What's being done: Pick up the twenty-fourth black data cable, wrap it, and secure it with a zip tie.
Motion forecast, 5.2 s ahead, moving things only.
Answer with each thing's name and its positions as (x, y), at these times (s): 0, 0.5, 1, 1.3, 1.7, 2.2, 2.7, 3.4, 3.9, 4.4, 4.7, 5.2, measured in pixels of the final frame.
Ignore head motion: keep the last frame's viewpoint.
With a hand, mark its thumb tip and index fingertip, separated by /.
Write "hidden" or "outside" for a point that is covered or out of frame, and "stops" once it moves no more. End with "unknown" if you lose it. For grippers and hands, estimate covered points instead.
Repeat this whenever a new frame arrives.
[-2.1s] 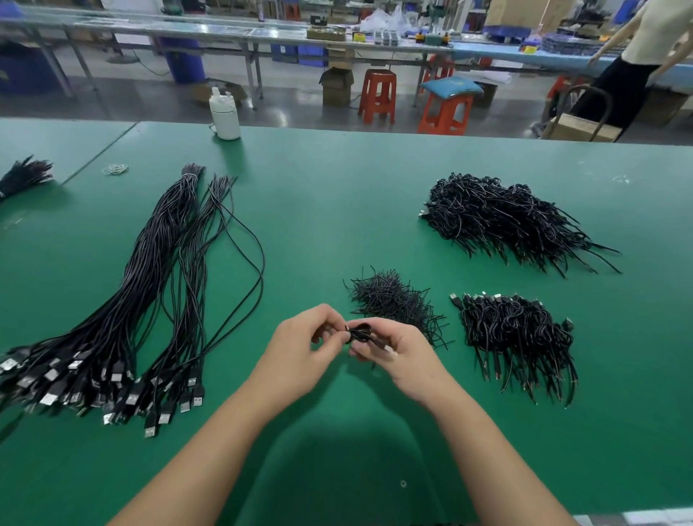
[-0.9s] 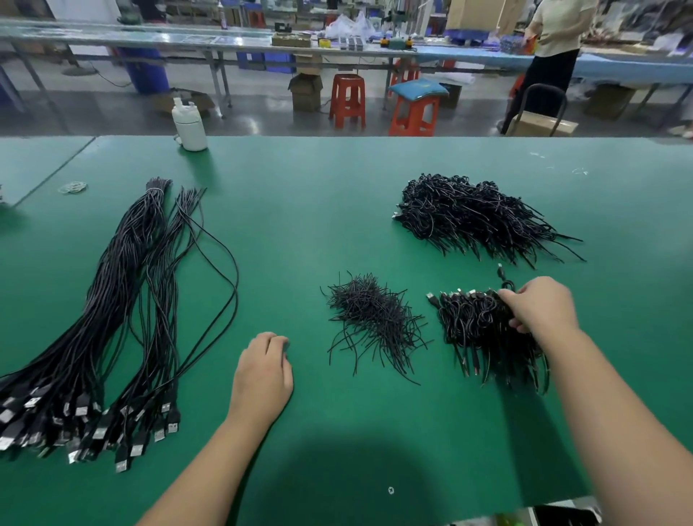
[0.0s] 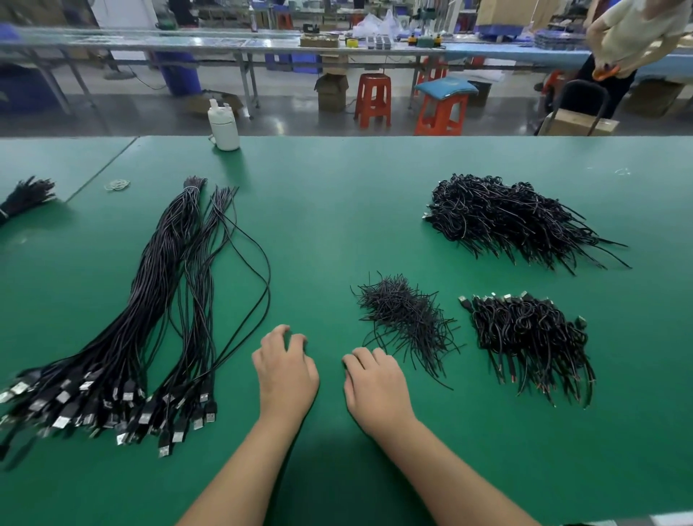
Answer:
black USB data cable: (266, 289) (266, 289) (266, 289) (265, 289) (275, 295) (284, 285) (282, 288) (284, 289) (275, 315) (281, 352) (301, 351) (328, 371)
black USB data cable: hidden hidden hidden hidden (218, 321) (230, 325) (237, 325) (209, 331) (212, 345) stops
left hand: (300, 366)/(300, 350) (265, 346)/(253, 331) (214, 346)/(214, 338) (222, 339)/(219, 341) (273, 331)/(264, 333) (300, 324)/(297, 333) (316, 325)/(319, 335) (246, 365)/(243, 374) (350, 337)/(355, 336) (368, 344)/(375, 383) (323, 298)/(351, 291) (295, 292)/(338, 290)
right hand: (351, 376)/(349, 368) (356, 373)/(359, 370) (356, 378)/(356, 374) (354, 378)/(355, 378) (353, 378)/(354, 378) (341, 380)/(343, 363) (332, 378)/(342, 355) (348, 388)/(341, 381) (357, 317)/(339, 323) (360, 312)/(335, 317) (348, 323)/(322, 329) (320, 350)/(322, 380)

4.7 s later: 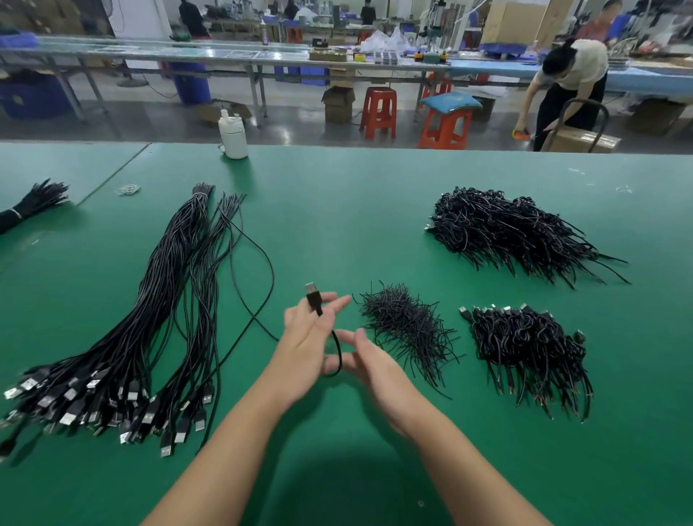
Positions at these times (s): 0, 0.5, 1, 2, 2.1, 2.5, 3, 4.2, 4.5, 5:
black USB data cable: (303, 356) (329, 376) (352, 373) (300, 333) (291, 328) (320, 351) (322, 347) (361, 370) (352, 361) (349, 359)
left hand: (327, 304)/(354, 298) (299, 298)/(342, 297) (313, 341)/(332, 357) (281, 291)/(311, 289) (290, 292)/(312, 300) (323, 335)/(343, 346) (313, 314)/(343, 317) (359, 364)/(366, 392) (345, 345)/(350, 371) (363, 358)/(344, 367)
right hand: (350, 329)/(325, 335) (322, 355)/(324, 384) (341, 345)/(351, 372) (332, 367)/(338, 393) (340, 363)/(344, 387) (343, 344)/(342, 364) (335, 376)/(332, 397) (348, 388)/(360, 370) (345, 376)/(356, 352) (353, 374)/(346, 368)

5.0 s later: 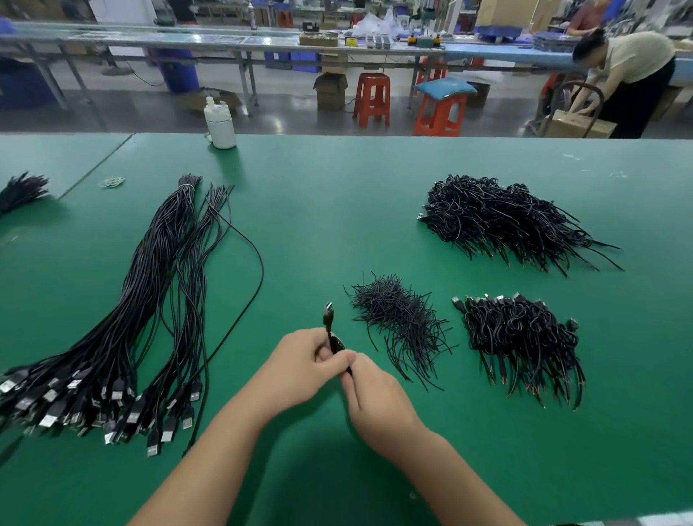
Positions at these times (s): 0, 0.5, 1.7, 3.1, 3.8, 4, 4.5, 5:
black USB data cable: (339, 352) (369, 346) (376, 360) (375, 363) (381, 379) (378, 378) (382, 382) (364, 390)
short black twist tie: hidden hidden (339, 356) (366, 372) (372, 371) (374, 371) (378, 370) (361, 386)
left hand: (353, 352)/(333, 361) (369, 350)/(368, 355) (323, 357)/(321, 354) (360, 367)/(370, 386) (367, 377)/(381, 376) (372, 360)/(382, 367) (368, 362)/(377, 367) (368, 360)/(358, 386)
right hand: (343, 368)/(336, 362) (367, 360)/(359, 367) (384, 370)/(390, 389) (381, 373)/(379, 383) (381, 375)/(373, 390) (383, 376)/(371, 389) (377, 379)/(384, 401) (366, 393)/(375, 410)

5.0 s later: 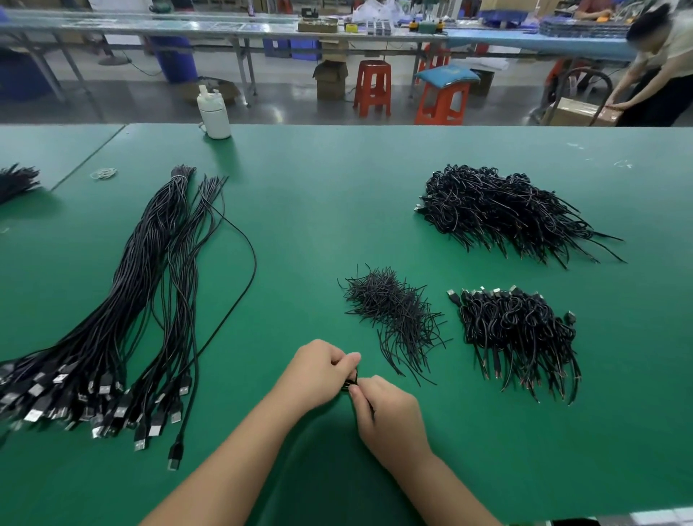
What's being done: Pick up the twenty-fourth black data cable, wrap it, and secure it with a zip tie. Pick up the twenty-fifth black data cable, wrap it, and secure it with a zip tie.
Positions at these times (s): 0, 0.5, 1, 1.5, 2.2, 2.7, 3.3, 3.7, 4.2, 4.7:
black USB data cable: (354, 385) (348, 395) (338, 382) (328, 368) (338, 338) (339, 341) (354, 355) (346, 340) (362, 354) (481, 284)
short black twist tie: (351, 381) (347, 393) (335, 379) (321, 363) (330, 338) (329, 338) (345, 344) (338, 332) hidden hidden
left hand: (358, 354)/(348, 381) (338, 381)/(344, 393) (326, 385)/(334, 391) (323, 362)/(322, 364) (326, 334)/(324, 340) (322, 330)/(321, 338) (337, 346)/(340, 349) (332, 334)/(333, 340) (325, 342)/(349, 333) (302, 355)/(305, 339)
right hand: (356, 387)/(365, 405) (351, 397)/(359, 412) (346, 402)/(358, 417) (343, 370)/(333, 353) (337, 340)/(328, 337) (340, 346)/(329, 327) (347, 330)/(350, 328) (348, 347)/(337, 326) (354, 329)/(353, 358) (479, 281)/(497, 299)

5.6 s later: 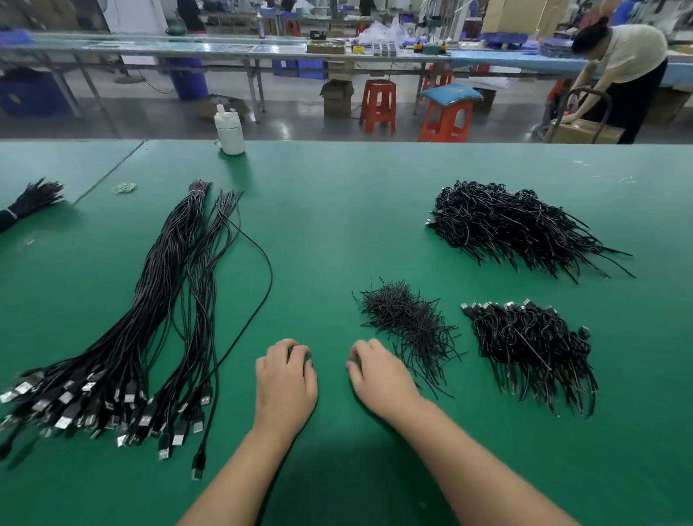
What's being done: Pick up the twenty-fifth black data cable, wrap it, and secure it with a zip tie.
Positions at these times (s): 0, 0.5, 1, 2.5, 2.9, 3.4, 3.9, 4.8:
black USB data cable: (215, 348) (206, 344) (253, 307) (302, 363) (326, 413) (326, 361) (323, 340) (307, 345)
left hand: (307, 369)/(307, 361) (202, 400)/(210, 373) (323, 360)/(326, 356) (317, 320)/(351, 319) (347, 379)/(352, 417) (301, 302)/(328, 307) (307, 318)/(326, 324) (297, 314)/(327, 316)
right hand: (350, 360)/(353, 360) (359, 373)/(359, 376) (358, 373)/(356, 368) (335, 360)/(339, 384) (344, 354)/(362, 381) (341, 355)/(358, 387) (338, 340)/(347, 364) (319, 359)/(317, 383)

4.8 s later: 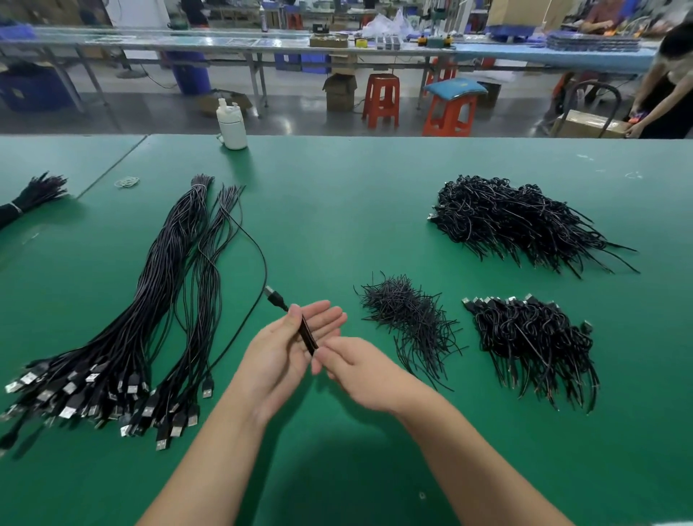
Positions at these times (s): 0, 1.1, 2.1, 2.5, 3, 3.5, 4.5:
black USB data cable: (307, 336) (339, 346) (415, 347) (421, 352) (418, 351) (417, 352) (395, 356)
left hand: (298, 306)/(328, 309) (346, 328)/(326, 352) (376, 341)/(376, 338) (406, 350)/(403, 351) (393, 354)/(396, 350) (403, 350)/(399, 352) (382, 374)/(391, 375)
right hand: (319, 351)/(318, 375) (343, 357)/(345, 357) (414, 360)/(406, 374) (419, 367)/(411, 377) (417, 366)/(409, 373) (417, 367)/(412, 383) (397, 369)/(390, 372)

